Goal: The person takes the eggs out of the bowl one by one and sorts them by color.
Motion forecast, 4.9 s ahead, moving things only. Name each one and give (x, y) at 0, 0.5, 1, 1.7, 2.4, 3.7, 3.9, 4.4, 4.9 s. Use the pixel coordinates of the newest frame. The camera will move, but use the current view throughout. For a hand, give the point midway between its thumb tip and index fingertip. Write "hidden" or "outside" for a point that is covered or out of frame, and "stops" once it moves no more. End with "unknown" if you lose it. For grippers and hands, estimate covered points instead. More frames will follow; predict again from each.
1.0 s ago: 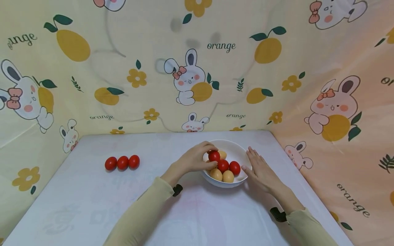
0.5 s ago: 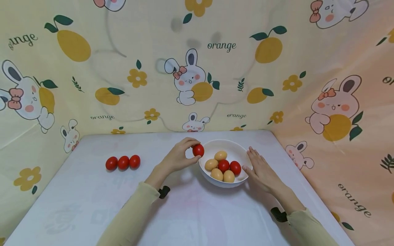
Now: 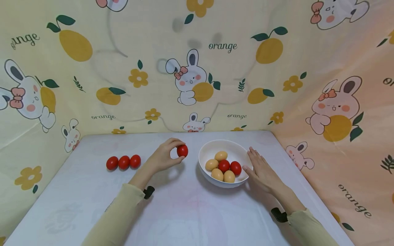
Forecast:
red egg: (182, 151) (164, 154) (151, 158) (146, 160) stops
left hand: (188, 151) (170, 155) (157, 159) (152, 160) (151, 160) (194, 150) (201, 150) (219, 151) (229, 161)

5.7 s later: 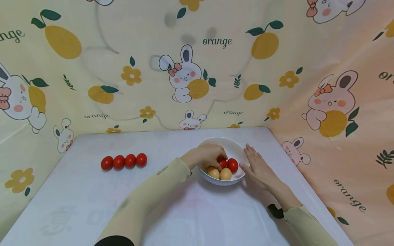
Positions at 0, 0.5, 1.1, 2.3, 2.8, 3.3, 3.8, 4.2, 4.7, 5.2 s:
red egg: (222, 163) (223, 163) (223, 161) (198, 147) (182, 145) (165, 148) (156, 153) (154, 157) stops
left hand: (228, 165) (228, 165) (229, 162) (203, 148) (187, 146) (171, 148) (162, 153) (161, 156) stops

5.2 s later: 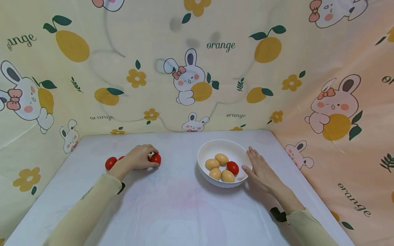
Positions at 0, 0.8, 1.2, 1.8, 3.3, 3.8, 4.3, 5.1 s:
red egg: (233, 168) (233, 168) (233, 168) (233, 168) (235, 166) (234, 167) (234, 165) (226, 156)
left hand: (162, 159) (172, 153) (187, 150) (214, 152) (241, 168) (240, 168) (240, 166) (232, 156)

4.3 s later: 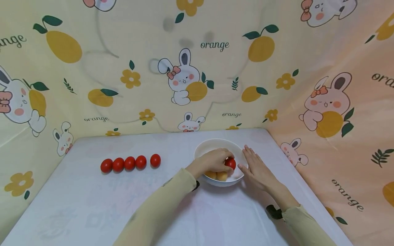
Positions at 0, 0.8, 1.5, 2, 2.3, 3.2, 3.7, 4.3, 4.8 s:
red egg: (230, 164) (222, 155) (199, 144) (182, 143) (176, 148) (167, 158) stops
left hand: (236, 165) (227, 155) (205, 144) (188, 144) (181, 147) (173, 158) (172, 159) (173, 158) (180, 150)

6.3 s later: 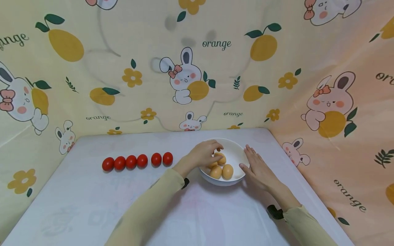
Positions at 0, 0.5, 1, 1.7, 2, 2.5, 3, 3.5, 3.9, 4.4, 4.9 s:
tan egg: (220, 159) (220, 159) (222, 160) (222, 160) (223, 157) (220, 152) (206, 152) (188, 156) (172, 160) (151, 165) (129, 174)
left hand: (226, 153) (226, 155) (228, 159) (227, 158) (229, 156) (225, 153) (211, 152) (193, 156) (178, 160) (157, 166) (134, 175)

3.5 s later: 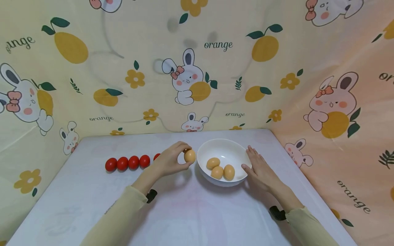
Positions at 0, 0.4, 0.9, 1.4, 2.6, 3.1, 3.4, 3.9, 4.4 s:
tan egg: (190, 156) (174, 160) (154, 165) (131, 174) (103, 188) stops
left hand: (195, 157) (180, 161) (160, 166) (136, 175) (112, 190) (112, 189) (114, 186) (131, 174) (163, 166)

